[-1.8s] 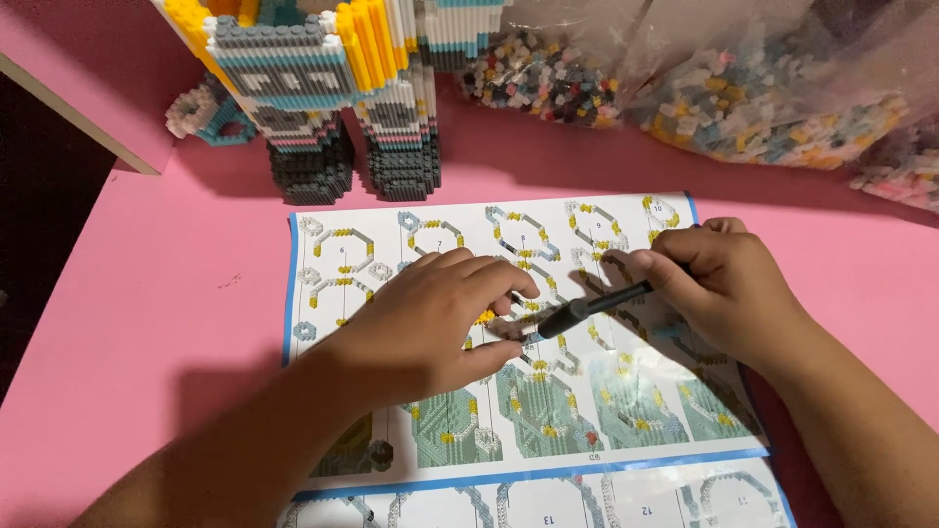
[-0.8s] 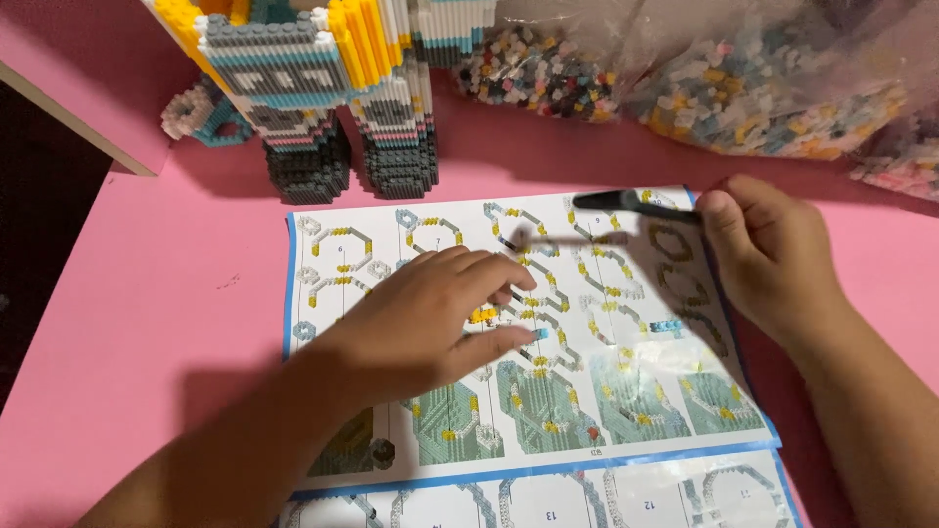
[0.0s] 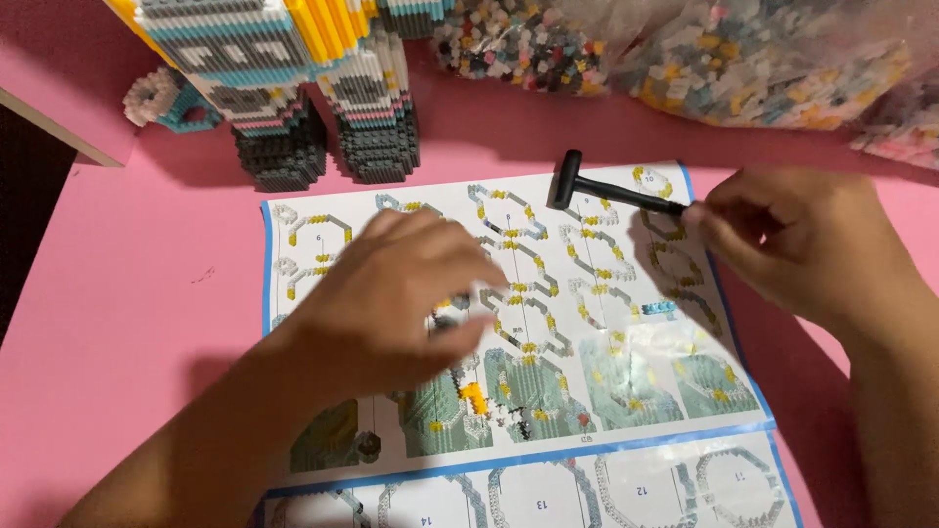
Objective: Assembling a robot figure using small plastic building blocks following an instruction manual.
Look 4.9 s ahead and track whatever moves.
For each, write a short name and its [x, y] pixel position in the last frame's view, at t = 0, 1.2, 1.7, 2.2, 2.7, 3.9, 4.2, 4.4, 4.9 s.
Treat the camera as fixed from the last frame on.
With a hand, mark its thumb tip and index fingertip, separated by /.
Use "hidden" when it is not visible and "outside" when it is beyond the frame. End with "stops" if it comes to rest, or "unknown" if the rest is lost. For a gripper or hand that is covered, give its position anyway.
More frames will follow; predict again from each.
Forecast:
gray, yellow and white block assembly: [458, 370] [335, 311] [335, 311] [457, 329] [484, 356] stops
small light blue block piece: [657, 308] [613, 368] [595, 418] [591, 404] [579, 317] [558, 329] stops
left hand: [483, 318]/[498, 295] [502, 419]/[540, 315] [492, 465]/[546, 306] [483, 342]/[506, 299] [513, 359]/[519, 341] [517, 366]/[528, 337] [519, 366]/[534, 327] stops
right hand: [695, 224]/[704, 225] [619, 388]/[602, 371] [599, 428]/[611, 433] [604, 405]/[602, 408] [589, 332]/[573, 298] [564, 340]/[584, 346] [565, 338]/[584, 346] [564, 341]/[583, 347] [561, 345]/[579, 346]

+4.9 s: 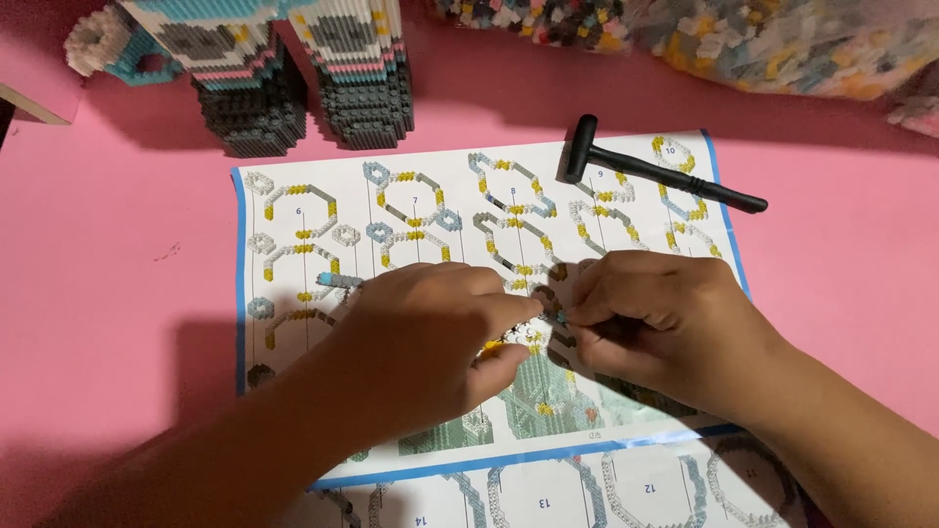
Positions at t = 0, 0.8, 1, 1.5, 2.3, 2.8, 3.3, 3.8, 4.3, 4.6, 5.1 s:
small black toy hammer: [648, 172] [648, 172] [648, 172] [648, 172] [648, 172] [648, 172] [648, 172] [648, 172] [675, 146] [660, 223] [614, 250]
gray, yellow and white block assembly: [484, 343] [480, 343] [479, 345] [478, 343] [481, 339] [484, 339] [484, 339] [484, 335] [471, 309] stops
small light blue block piece: [563, 317] hidden hidden hidden [563, 316] [563, 316] [563, 317] [573, 316] [551, 292] stops
left hand: [514, 352]/[528, 312] [515, 350]/[515, 327] [516, 353]/[507, 333] [515, 352]/[507, 331] [521, 352]/[532, 312] [523, 353]/[528, 315] [522, 354]/[518, 325] [514, 350]/[527, 314] [498, 317]/[508, 283] stops
right hand: [564, 333]/[583, 335] [585, 331]/[596, 342] [585, 329]/[600, 339] [575, 328]/[604, 344] [574, 317]/[585, 329] [571, 325]/[584, 332] [571, 333]/[573, 337] [621, 284]/[615, 238] [770, 152]/[752, 156] [726, 181]/[704, 203] [694, 193]/[685, 219]

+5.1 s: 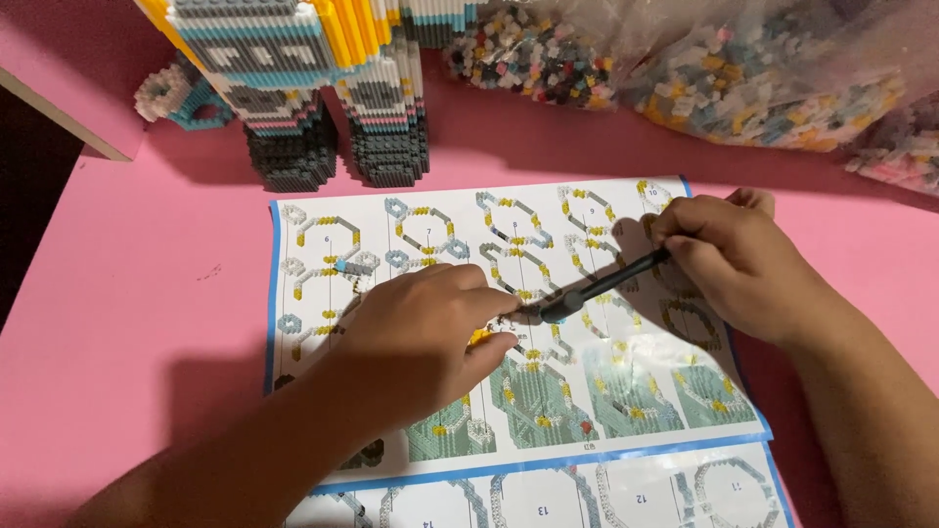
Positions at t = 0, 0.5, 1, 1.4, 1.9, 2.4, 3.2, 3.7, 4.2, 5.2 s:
small black toy hammer: [607, 282] [623, 268] [624, 278] [627, 279] [611, 282] [630, 277] [629, 299] [610, 300] [612, 300] [645, 223]
gray, yellow and white block assembly: [474, 333] [473, 335] [472, 334] [472, 335] [473, 334] [465, 283] [459, 289] [458, 289] [459, 289] [513, 326]
small light blue block piece: [550, 316] [550, 316] [546, 315] [548, 316] [554, 319] [546, 357] [545, 358] [547, 359] [550, 361] hidden
left hand: [507, 344]/[507, 310] [507, 345]/[505, 311] [509, 345]/[508, 310] [508, 345]/[511, 306] [508, 344]/[511, 308] [552, 369]/[521, 313] [549, 372]/[506, 347] [549, 370]/[505, 350] [553, 372]/[504, 347] [502, 324]/[484, 324]
right hand: [678, 231]/[670, 255] [686, 224]/[680, 249] [681, 231]/[677, 256] [685, 228]/[680, 252] [685, 229]/[680, 254] [698, 224]/[696, 252] [669, 247]/[673, 272] [664, 247]/[670, 270] [658, 248]/[667, 270] [614, 345]/[612, 286]

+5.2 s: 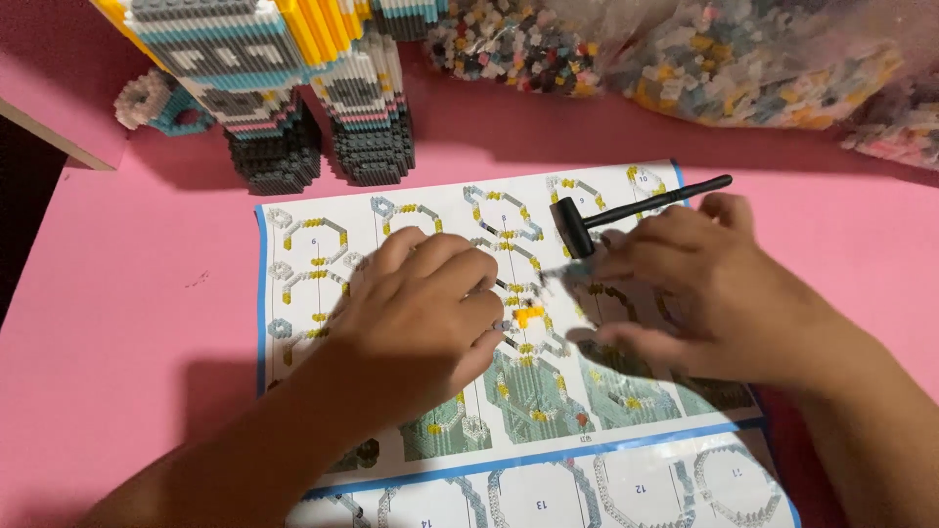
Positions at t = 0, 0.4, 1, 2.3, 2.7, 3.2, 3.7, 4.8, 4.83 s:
gray, yellow and white block assembly: [502, 320] [507, 316] [513, 336] [526, 346] [590, 332] [557, 305] [521, 313] [493, 313] [493, 313]
left hand: [491, 318]/[472, 319] [499, 309]/[483, 325] [526, 339]/[524, 347] [511, 338]/[517, 331] [539, 346]/[532, 336] [475, 281]/[462, 275] [439, 271]/[453, 252] [488, 321]/[493, 308] [487, 320]/[493, 307]
right hand: [606, 335]/[602, 274] [637, 264]/[609, 254] [584, 333]/[578, 352] [555, 368]/[541, 328] [559, 351]/[550, 336] [591, 322]/[587, 265] [585, 338]/[557, 295] [588, 364]/[550, 312] [589, 363]/[549, 309]

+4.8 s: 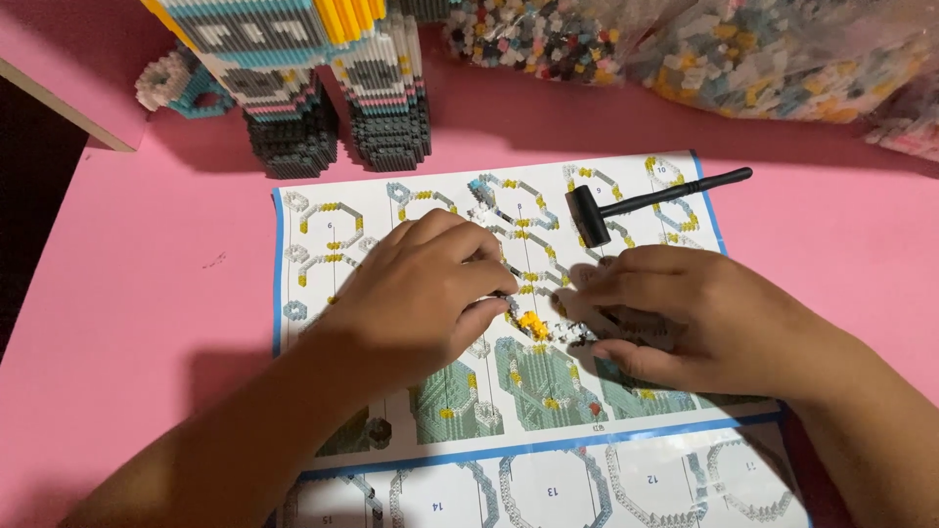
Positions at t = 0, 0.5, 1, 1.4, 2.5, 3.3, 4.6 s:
gray, yellow and white block assembly: [508, 301] [503, 296] [494, 303] [505, 321] [503, 316] hidden hidden
clear bag of pink, white and gray blocks: [905, 120] [905, 120] [905, 120] [905, 120] outside [563, 296] [552, 299]
left hand: [502, 308]/[507, 296] [497, 305]/[500, 290] [504, 320]/[494, 305] [510, 336]/[517, 325] [533, 332]/[545, 294] [484, 250]/[545, 288] [492, 262]/[501, 209]
right hand: [604, 353]/[565, 298] [600, 373]/[564, 299] [636, 288]/[609, 251] outside outside [813, 193]/[866, 121] [612, 337]/[597, 241]

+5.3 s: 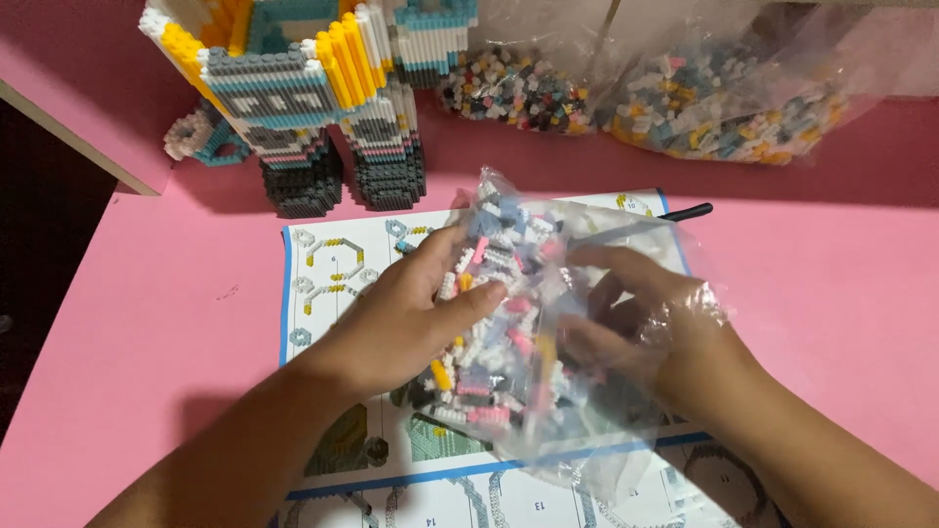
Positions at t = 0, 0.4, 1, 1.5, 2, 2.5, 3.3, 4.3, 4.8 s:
clear bag of pink, white and gray blocks: [521, 326] [517, 325] [514, 322] [514, 323] [517, 331] [523, 335] [517, 340] [518, 348] [519, 349]
left hand: [499, 285]/[470, 217] [507, 350]/[463, 205] [467, 276]/[472, 209] [468, 281]/[473, 208] [462, 279]/[474, 211] [463, 316]/[463, 243] [476, 304]/[461, 236] [478, 299]/[475, 246] [477, 308]/[483, 252]
right hand: [570, 331]/[567, 260] [584, 314]/[585, 286] [542, 406]/[507, 348] [528, 403]/[483, 326] [530, 403]/[491, 330] [548, 373]/[534, 251] [553, 406]/[515, 391] [545, 416]/[508, 391] [541, 338]/[521, 308]

